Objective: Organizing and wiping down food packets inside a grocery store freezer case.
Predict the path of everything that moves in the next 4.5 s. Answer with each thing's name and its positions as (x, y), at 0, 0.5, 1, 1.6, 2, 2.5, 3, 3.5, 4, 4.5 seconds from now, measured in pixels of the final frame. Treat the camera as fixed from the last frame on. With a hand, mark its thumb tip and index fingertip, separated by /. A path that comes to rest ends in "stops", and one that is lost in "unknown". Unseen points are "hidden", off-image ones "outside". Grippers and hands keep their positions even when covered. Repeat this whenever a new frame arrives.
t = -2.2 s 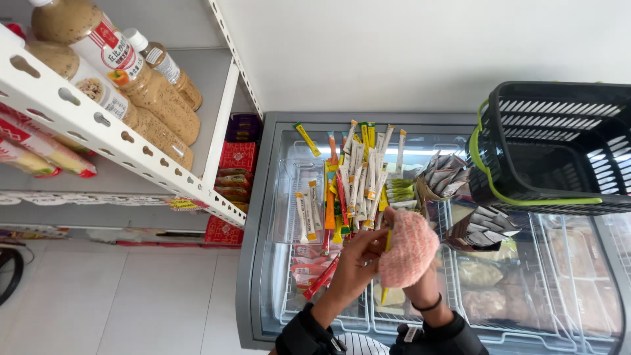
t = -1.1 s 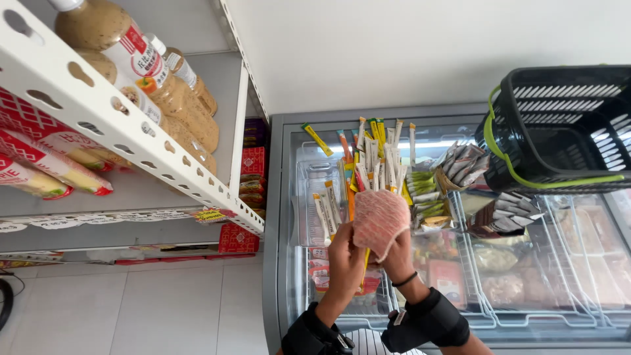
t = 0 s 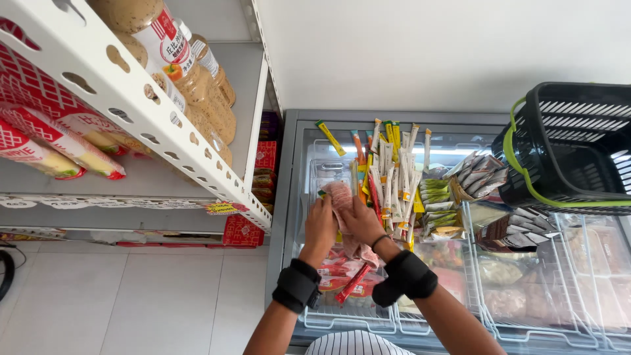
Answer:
pink cloth: (345, 212) (364, 256) (407, 238) (455, 187) (465, 204) (478, 207) (480, 210) (484, 209) (444, 230) (384, 234)
yellow stick packet with green tip: (322, 195) (337, 221) stops
red stick packet: (353, 282) (368, 272) (388, 259) (431, 238) (453, 239) (457, 250) (460, 252) (458, 242) (457, 231) (370, 194)
left hand: (331, 213)/(328, 196) (365, 287)/(365, 274) (383, 274)/(382, 256) (422, 241)/(427, 226) (440, 239)/(451, 226) (456, 249)/(461, 230) (458, 246)/(460, 227) (448, 244)/(452, 228) (441, 234)/(442, 220) (367, 202)/(365, 196)
right hand: (341, 215)/(348, 209) (384, 286)/(387, 275) (413, 265)/(427, 242) (445, 228)/(452, 202) (469, 230)/(460, 216) (479, 234)/(475, 218) (474, 233)/(475, 210) (477, 236)/(476, 209) (430, 253)/(422, 235) (381, 238)/(386, 237)

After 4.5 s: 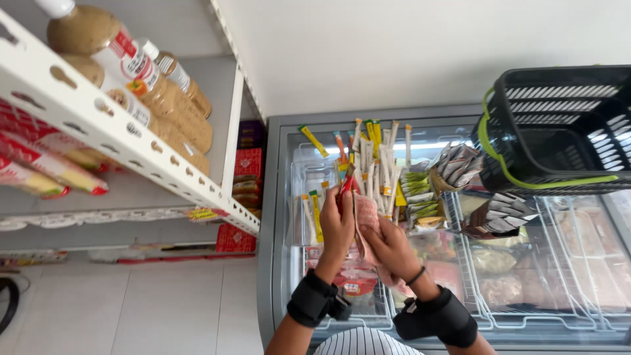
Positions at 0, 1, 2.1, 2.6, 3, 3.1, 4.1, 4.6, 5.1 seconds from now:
pink cloth: (368, 225) (349, 214) (405, 198) (431, 190) (473, 200) (458, 204) (411, 250) (409, 233) (367, 231)
red stick packet: (347, 185) (333, 192) (339, 198) stops
white stick packet with green logo: hidden hidden hidden (439, 189) (447, 233) (442, 226) (406, 206) (396, 206) (325, 187)
left hand: (348, 194)/(346, 189) (342, 204)/(330, 188) (380, 191)/(372, 182) (419, 224)/(422, 208) (435, 239)/(445, 218) (430, 234)/(439, 216) (412, 215)/(404, 209) (405, 223)/(400, 217) (330, 193)/(322, 195)
right hand: (365, 229)/(370, 228) (351, 242)/(356, 232) (405, 193)/(403, 187) (434, 202)/(427, 199) (480, 199)/(467, 204) (464, 205)/(453, 201) (407, 255)/(403, 249) (402, 244)/(398, 240) (363, 234)/(370, 233)

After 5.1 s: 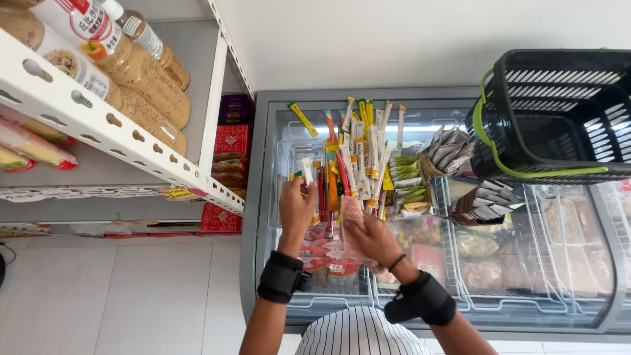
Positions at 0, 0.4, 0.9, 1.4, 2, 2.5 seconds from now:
pink cloth: (352, 222) (324, 212) (332, 214) (370, 219) (373, 215) (390, 187)
white stick packet with green logo: (309, 177) (308, 183) (308, 189) (307, 195) stops
red stick packet: (343, 175) (343, 175) (343, 175) (334, 161) (319, 115) (319, 115)
left hand: (314, 183)/(307, 185) (309, 194)/(305, 196) (317, 180)/(313, 178) (351, 183)/(346, 167) (351, 182)/(345, 168) (386, 216)/(391, 201)
right hand: (347, 226)/(355, 224) (319, 218)/(326, 211) (331, 216)/(340, 209) (368, 213)/(370, 205) (369, 211)/(372, 204) (400, 207)/(396, 194)

